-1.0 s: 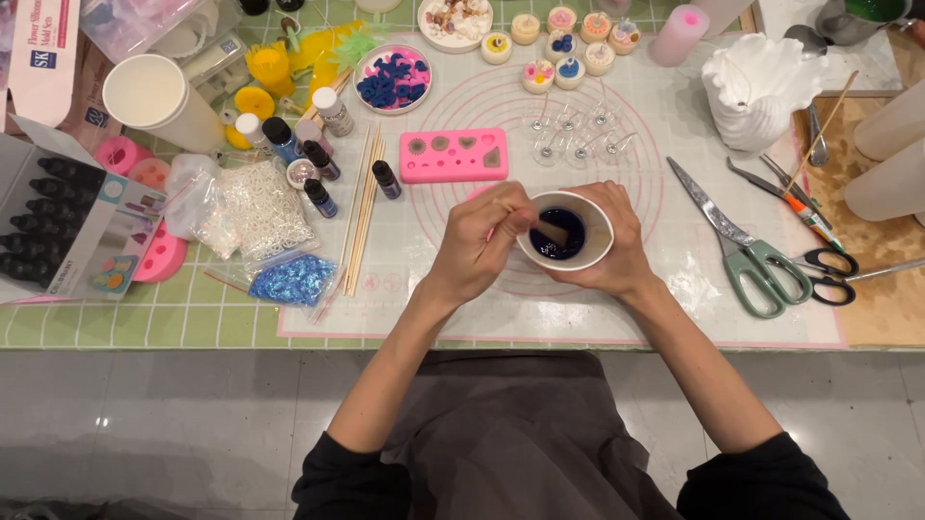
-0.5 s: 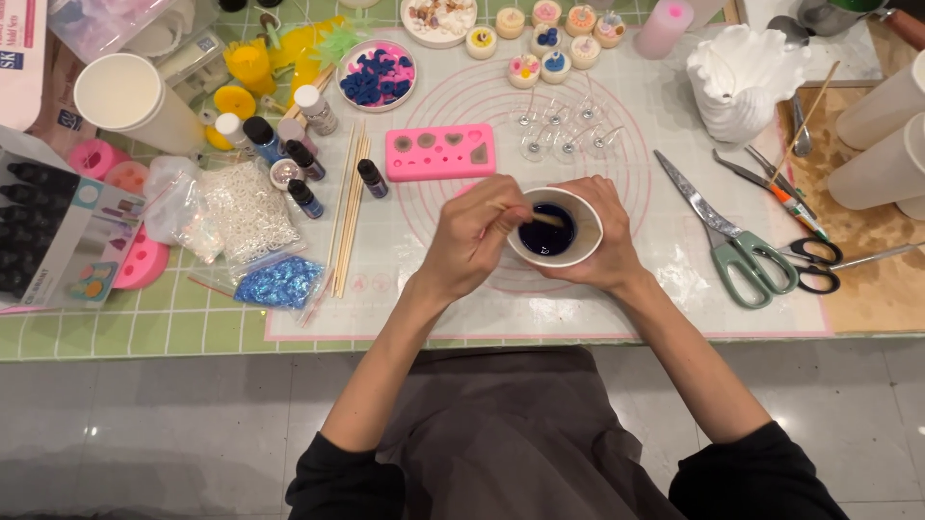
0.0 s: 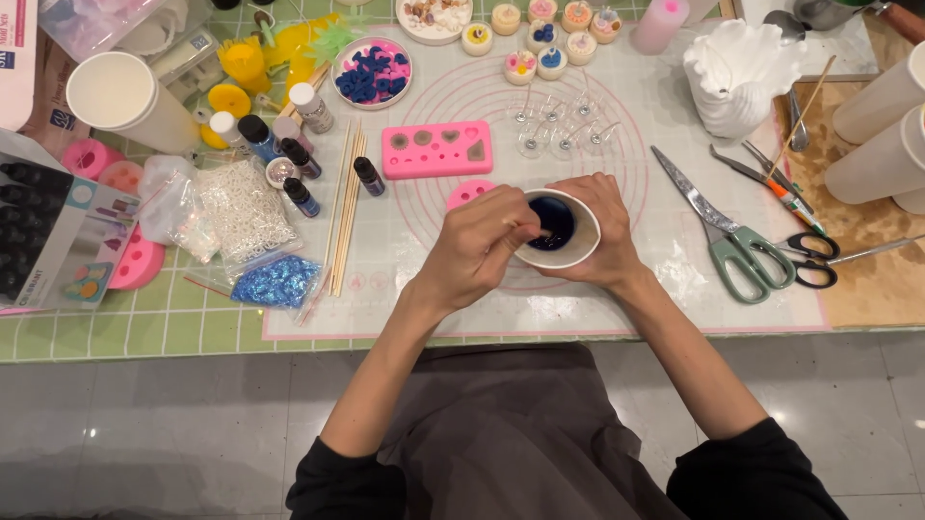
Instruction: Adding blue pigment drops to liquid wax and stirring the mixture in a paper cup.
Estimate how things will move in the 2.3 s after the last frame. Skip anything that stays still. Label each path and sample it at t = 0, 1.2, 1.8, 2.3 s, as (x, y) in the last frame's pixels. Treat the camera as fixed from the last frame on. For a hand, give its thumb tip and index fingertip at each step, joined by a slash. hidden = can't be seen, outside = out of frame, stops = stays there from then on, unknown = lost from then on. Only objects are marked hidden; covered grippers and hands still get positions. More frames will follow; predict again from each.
wooden stirring stick: (530, 228) (505, 197) (521, 212) (523, 192)
left hand: (536, 230)/(524, 231) (511, 180)/(506, 192) (528, 183)/(518, 196) (523, 162)/(520, 178)

